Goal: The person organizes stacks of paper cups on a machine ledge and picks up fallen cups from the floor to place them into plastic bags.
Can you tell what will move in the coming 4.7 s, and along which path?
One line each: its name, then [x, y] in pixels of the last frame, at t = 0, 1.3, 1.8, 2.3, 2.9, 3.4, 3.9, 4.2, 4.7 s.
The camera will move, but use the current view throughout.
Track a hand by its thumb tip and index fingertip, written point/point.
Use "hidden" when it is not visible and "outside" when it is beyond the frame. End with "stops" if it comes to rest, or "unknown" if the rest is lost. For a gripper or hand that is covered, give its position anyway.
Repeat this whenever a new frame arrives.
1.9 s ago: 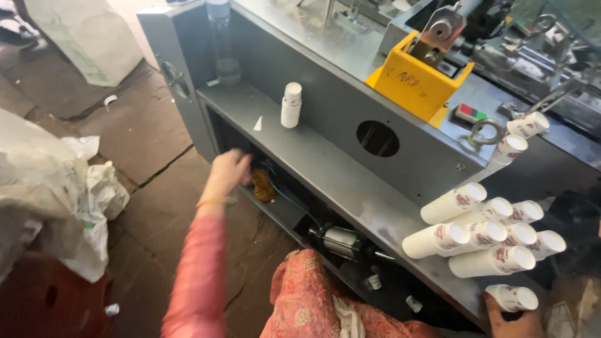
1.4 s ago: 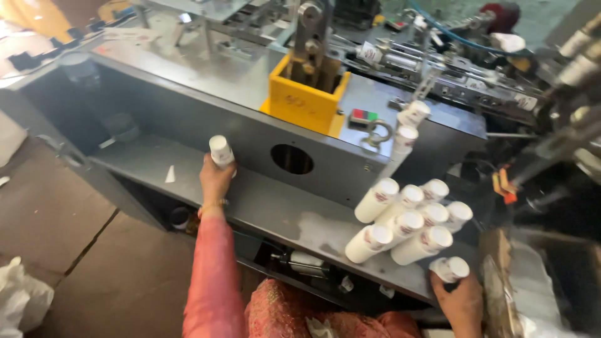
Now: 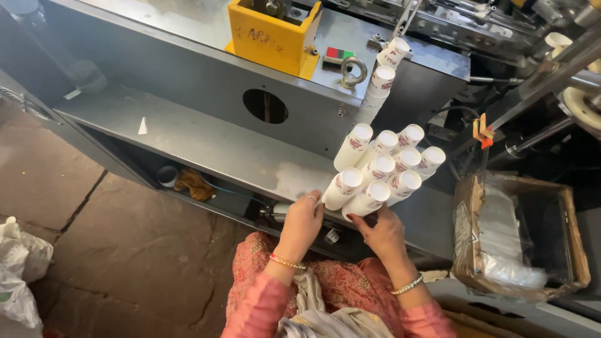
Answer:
white paper cup stack: [366, 201] [378, 196] [378, 190] stops
white paper cup: hidden [385, 187] [416, 75] [396, 41] [406, 40] stops
white paper cup stack: [400, 188] [400, 188] [400, 188] [400, 188] [400, 188] [400, 188] [400, 188] [411, 181] [410, 207]
clear plastic bag: hidden hidden hidden hidden hidden [504, 199] [409, 279] [405, 299] [424, 305]
left hand: [323, 204]/[321, 194] [367, 205]/[370, 220] [365, 226]/[357, 240] [360, 240]/[352, 248] [351, 245]/[346, 254] [384, 254]/[378, 261] [405, 233]/[405, 233] [397, 253]/[383, 255] [403, 270]/[416, 261]
right hand: [349, 215]/[367, 202] [378, 197]/[385, 188] [416, 77]/[430, 70] [396, 66]/[392, 62] [518, 184]/[517, 177] [527, 198]/[523, 190] [434, 268]/[425, 266] [423, 180]/[433, 170] [433, 238]/[436, 224]

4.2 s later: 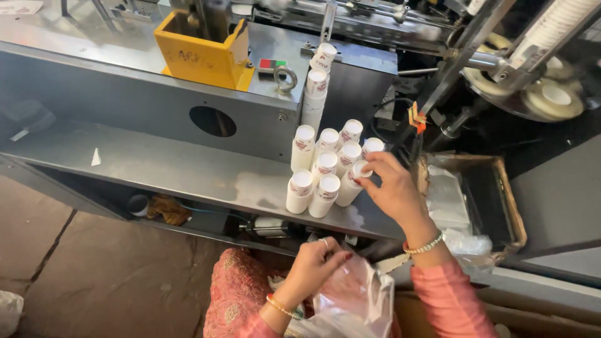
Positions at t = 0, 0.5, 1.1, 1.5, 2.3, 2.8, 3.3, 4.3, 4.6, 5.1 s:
white paper cup stack: [353, 183] [344, 208] [344, 208] [344, 208] [354, 287] [344, 324] hidden hidden hidden hidden
clear plastic bag: [357, 296] [367, 299] [356, 308] [372, 268] [354, 280] [342, 316] hidden hidden hidden hidden
clear plastic bag: hidden hidden hidden hidden hidden hidden hidden [437, 196] [445, 192] [360, 268]
left hand: [346, 253]/[335, 256] [346, 269]/[357, 258] [344, 264]/[338, 282] [346, 252]/[350, 252] [339, 225]/[340, 220] [368, 291]/[363, 280] [352, 261]/[352, 263] [361, 259]/[360, 262] [360, 250]/[359, 255] [354, 226]/[352, 236]
right hand: [358, 181]/[366, 171] [371, 234]/[371, 220] [355, 273]/[359, 271] [361, 223]/[361, 223] [354, 236]/[353, 235] [361, 305]/[374, 293] [454, 222]/[454, 223] [436, 200]/[437, 197] [459, 205]/[458, 197] [387, 267]/[381, 266]

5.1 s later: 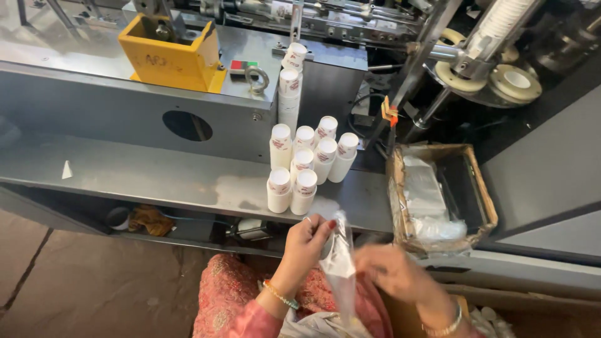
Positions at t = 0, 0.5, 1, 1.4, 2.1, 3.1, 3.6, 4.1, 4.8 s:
white paper cup stack: [343, 157] [341, 178] [322, 206] [322, 206] [322, 206] [322, 206] [333, 275] [346, 317] hidden
clear plastic bag: [340, 268] [324, 288] [329, 293] [339, 290] [376, 292] [344, 226] [334, 282] [348, 310] hidden
left hand: [332, 226]/[331, 236] [321, 259]/[316, 260] [320, 267]/[322, 263] [275, 246]/[283, 247] [325, 267]/[332, 251] [313, 205]/[318, 208] [319, 240]/[320, 237] [354, 299]/[356, 281] [330, 259]/[330, 260]
right hand: [366, 263]/[359, 263] [345, 172]/[357, 161] [356, 238]/[348, 229] [353, 264]/[356, 262] [347, 277]/[340, 256] [342, 185]/[342, 182] [335, 229]/[332, 227] [371, 254]/[370, 252] [383, 237]/[385, 230]

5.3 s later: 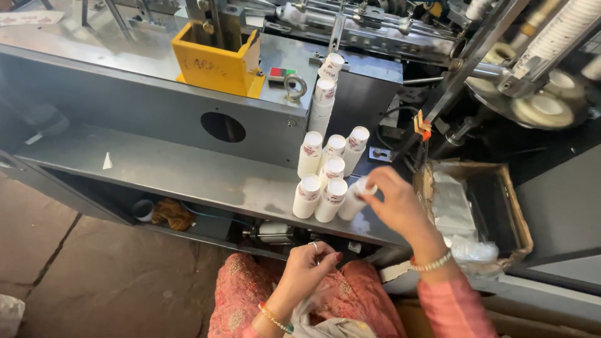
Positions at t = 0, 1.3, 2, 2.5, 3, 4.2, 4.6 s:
white paper cup stack: [356, 197] [362, 210] [362, 210] [360, 267] [383, 310] hidden hidden
clear plastic bag: [333, 302] [372, 297] [390, 242] [365, 280] [385, 296] hidden hidden
clear plastic bag: hidden hidden hidden hidden hidden [450, 197] [421, 275]
left hand: [337, 255]/[335, 260] [351, 255]/[353, 254] [350, 218]/[353, 217] [338, 237]/[338, 234] [385, 299]/[387, 278] [355, 261]/[354, 264] [389, 256]/[388, 242]
right hand: [362, 194]/[371, 184] [394, 264]/[385, 264] [398, 204]/[398, 204] [363, 222]/[363, 221] [414, 238]/[418, 235] [449, 207]/[451, 204] [441, 268]/[438, 263]

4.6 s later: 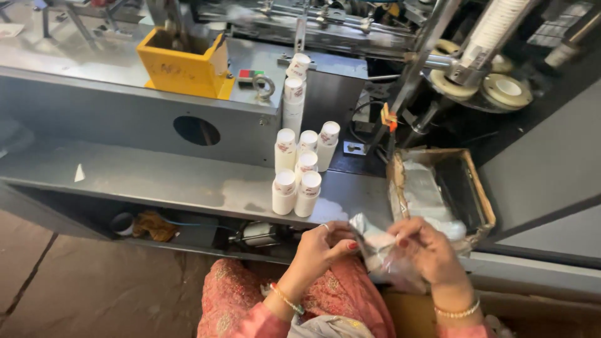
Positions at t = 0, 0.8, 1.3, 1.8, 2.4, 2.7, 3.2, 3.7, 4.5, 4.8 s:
white paper cup stack: [326, 146] [325, 152] [323, 207] [323, 207] [323, 207] [323, 207] [328, 226] [338, 296] hidden hidden
clear plastic bag: [385, 255] [325, 291] [346, 297] [328, 283] [352, 295] [365, 275] [335, 220] [336, 288] hidden hidden
left hand: [354, 241]/[353, 228] [325, 256]/[319, 257] [332, 270]/[336, 264] [319, 247]/[325, 234] [332, 257]/[326, 269] [333, 253]/[336, 251] [309, 227]/[309, 226] [326, 223]/[327, 219] [340, 249]/[341, 253] [338, 253]/[337, 254]
right hand: [402, 247]/[400, 243] [324, 147]/[332, 136] [340, 208]/[343, 196] [347, 259]/[342, 258] [337, 257]/[339, 258] [339, 228]/[342, 231] [333, 217]/[330, 208] [331, 246]/[332, 245] [459, 270]/[462, 270] [403, 196]/[407, 192]

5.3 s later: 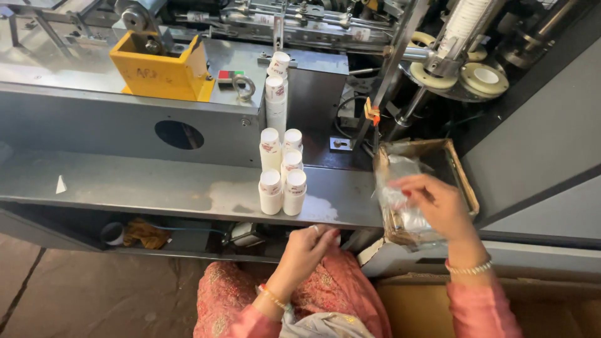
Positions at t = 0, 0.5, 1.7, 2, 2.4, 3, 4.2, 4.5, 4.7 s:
white paper cup stack: [294, 192] [294, 192] [294, 192] [294, 192] [294, 192] [294, 192] [339, 313] [331, 293] [330, 308]
clear plastic bag: [396, 188] [374, 272] [312, 281] [308, 277] [338, 276] [336, 261] [337, 308] [333, 286] [331, 305]
left hand: [333, 233]/[336, 233] [334, 237]/[338, 242] [320, 246]/[325, 245] [315, 245]/[323, 241] [327, 237]/[328, 231] [319, 241]/[319, 238] [297, 211]/[304, 215] [349, 275]/[343, 259] [359, 282]/[355, 271]
right hand: [411, 190]/[405, 187] [374, 238]/[365, 242] [424, 205]/[425, 200] [422, 195]/[419, 189] [354, 249]/[351, 253] [325, 215]/[329, 218] [316, 290]/[312, 287] [358, 225]/[361, 225] [352, 301]/[369, 285]

